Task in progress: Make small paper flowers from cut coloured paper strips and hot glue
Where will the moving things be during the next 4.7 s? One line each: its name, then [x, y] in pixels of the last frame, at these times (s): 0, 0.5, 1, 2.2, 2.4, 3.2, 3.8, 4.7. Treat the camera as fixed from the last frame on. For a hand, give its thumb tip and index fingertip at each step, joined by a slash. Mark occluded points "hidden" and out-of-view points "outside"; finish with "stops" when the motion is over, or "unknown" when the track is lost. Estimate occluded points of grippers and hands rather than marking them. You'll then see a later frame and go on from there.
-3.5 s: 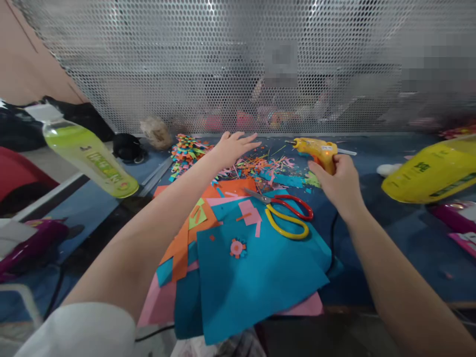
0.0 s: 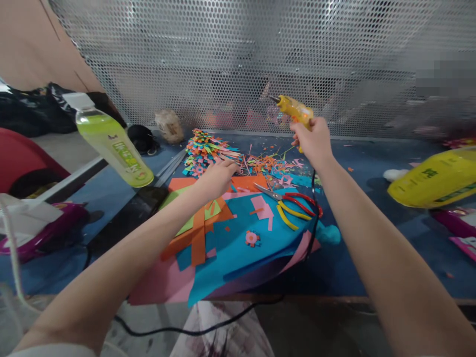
yellow hot glue gun: [296, 111] [377, 94] [295, 155] [288, 172] [287, 173] [286, 173] [289, 183] [284, 184]
left hand: [228, 177]/[239, 173] [267, 268]/[257, 222] [230, 204]/[231, 199] [212, 210]/[224, 205] [215, 213]/[224, 204] [222, 206]/[229, 202] [226, 200]/[233, 193] [228, 195]/[229, 195]
right hand: [291, 124]/[300, 125] [385, 97]/[357, 114] [288, 174]/[301, 168] [281, 188]/[296, 180] [281, 189]/[296, 181] [280, 192]/[295, 181] [277, 205]/[295, 185] [275, 202]/[288, 198]

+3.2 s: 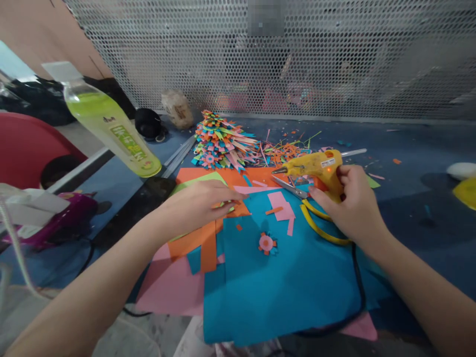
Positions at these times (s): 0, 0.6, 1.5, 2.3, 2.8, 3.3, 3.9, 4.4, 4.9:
yellow hot glue gun: [318, 167] [323, 180] [316, 182] [317, 180] [329, 163] [354, 178] [359, 188] stops
small pink and orange paper flower: [266, 243] [266, 243] [266, 243] [266, 243] [266, 243] [266, 243] [268, 243] [280, 230] [282, 226]
short orange paper strip: [237, 202] [241, 197] [240, 195] [237, 190] [234, 184] [240, 186] [248, 201] [262, 213] [268, 219]
left hand: [235, 205]/[243, 200] [240, 200]/[249, 191] [242, 194]/[244, 193] [242, 194]/[243, 191] [237, 185]/[240, 182] [238, 187]/[240, 186] [249, 200]/[250, 198] [260, 212]/[262, 209] [266, 220]/[271, 217]
right hand: [308, 190]/[329, 177] [305, 208]/[331, 183] [302, 205]/[321, 200] [304, 204]/[322, 197] [318, 189]/[345, 171] [349, 183]/[373, 178] [269, 250]/[274, 240] [274, 237]/[282, 223] [278, 235]/[286, 223]

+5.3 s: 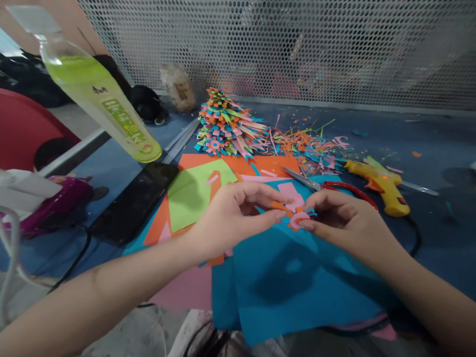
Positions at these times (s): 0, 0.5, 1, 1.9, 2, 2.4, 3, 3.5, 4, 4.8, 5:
small pink and orange paper flower: [299, 219] [300, 220] [300, 219] [306, 229] [305, 234] [305, 254] [306, 260] [307, 258] [312, 238] [314, 206] [321, 207]
short orange paper strip: [280, 206] [279, 208] [279, 211] [283, 234] [283, 239] [282, 256] [290, 257] [282, 255] [285, 237] [291, 201] [300, 198]
left hand: [288, 215]/[288, 204] [292, 217]/[294, 202] [289, 218]/[294, 205] [277, 194]/[282, 191] [286, 216]/[288, 217] [293, 249]/[290, 253] [294, 258]/[292, 254] [294, 246]/[294, 247] [287, 205]/[286, 194] [265, 202]/[279, 186] [275, 212]/[305, 201]
right hand: [298, 230]/[305, 215] [298, 229]/[305, 216] [296, 226]/[304, 216] [314, 229]/[314, 226] unknown

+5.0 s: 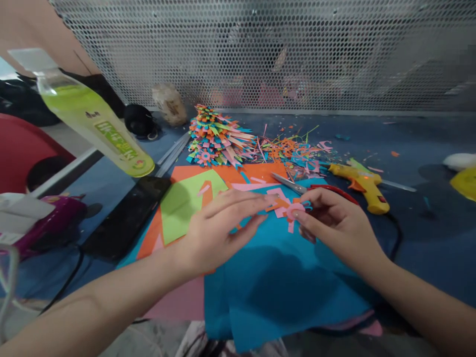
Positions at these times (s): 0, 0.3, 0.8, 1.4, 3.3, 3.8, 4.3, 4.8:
small pink and orange paper flower: [295, 211] [299, 216] [295, 228] [300, 223] hidden [301, 225] [302, 224] [292, 245]
short orange paper strip: [279, 203] [283, 205] [286, 233] [283, 233] [278, 232] [281, 231] [282, 232] [278, 248]
left hand: [257, 218]/[280, 207] [264, 223]/[282, 204] [241, 184]/[238, 182] [273, 241]/[270, 254] [272, 236]/[263, 245] [267, 234]/[259, 242] [251, 211]/[245, 227] [283, 242]/[275, 247]
right hand: [289, 216]/[299, 209] [295, 224]/[302, 213] [305, 223]/[302, 228] [315, 218]/[308, 225] unknown

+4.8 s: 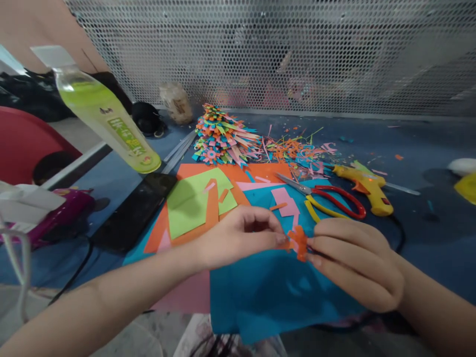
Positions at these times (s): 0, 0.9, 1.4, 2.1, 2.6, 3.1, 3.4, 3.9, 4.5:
yellow hot glue gun: [367, 184] [367, 184] [367, 184] [367, 184] [367, 184] [368, 178] [376, 162] [356, 170] [336, 181]
small pink and orange paper flower: [299, 242] [299, 246] [299, 247] [293, 246] [278, 216] [271, 203] [274, 210] [260, 200] [257, 195]
short orange paper strip: [286, 244] hidden hidden [273, 254] [273, 232] [269, 218] [271, 223] [259, 214] [257, 213]
left hand: [291, 239]/[282, 244] [300, 251]/[274, 248] [294, 248]/[283, 249] [283, 238]/[286, 241] [280, 208]/[266, 219] [269, 197]/[260, 205] [271, 205]/[266, 210] [260, 190]/[244, 204] [254, 186]/[239, 200]

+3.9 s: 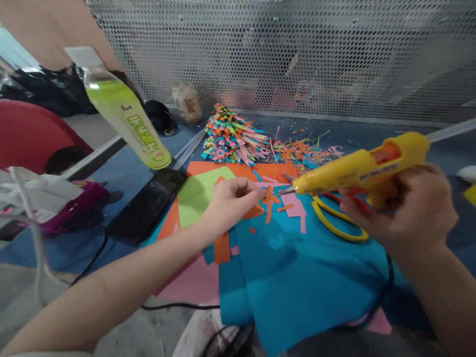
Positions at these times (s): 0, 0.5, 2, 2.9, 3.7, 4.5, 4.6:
yellow hot glue gun: [368, 171] [347, 181] [344, 184] hidden [378, 185] stops
small pink and orange paper flower: [270, 197] [267, 193] [265, 191] [259, 179] [282, 194] [292, 203] [293, 205]
short orange paper strip: [269, 211] [266, 210] [265, 207] [264, 193] [285, 213] [297, 210] [299, 211]
left hand: [270, 188]/[255, 201] [264, 185]/[249, 197] [262, 181]/[248, 195] [257, 172]/[242, 186] [277, 187]/[270, 202] [286, 198]/[279, 209] [288, 199]/[281, 210]
right hand: [338, 189]/[365, 178] [338, 201]/[347, 173] [342, 195]/[339, 167] unknown

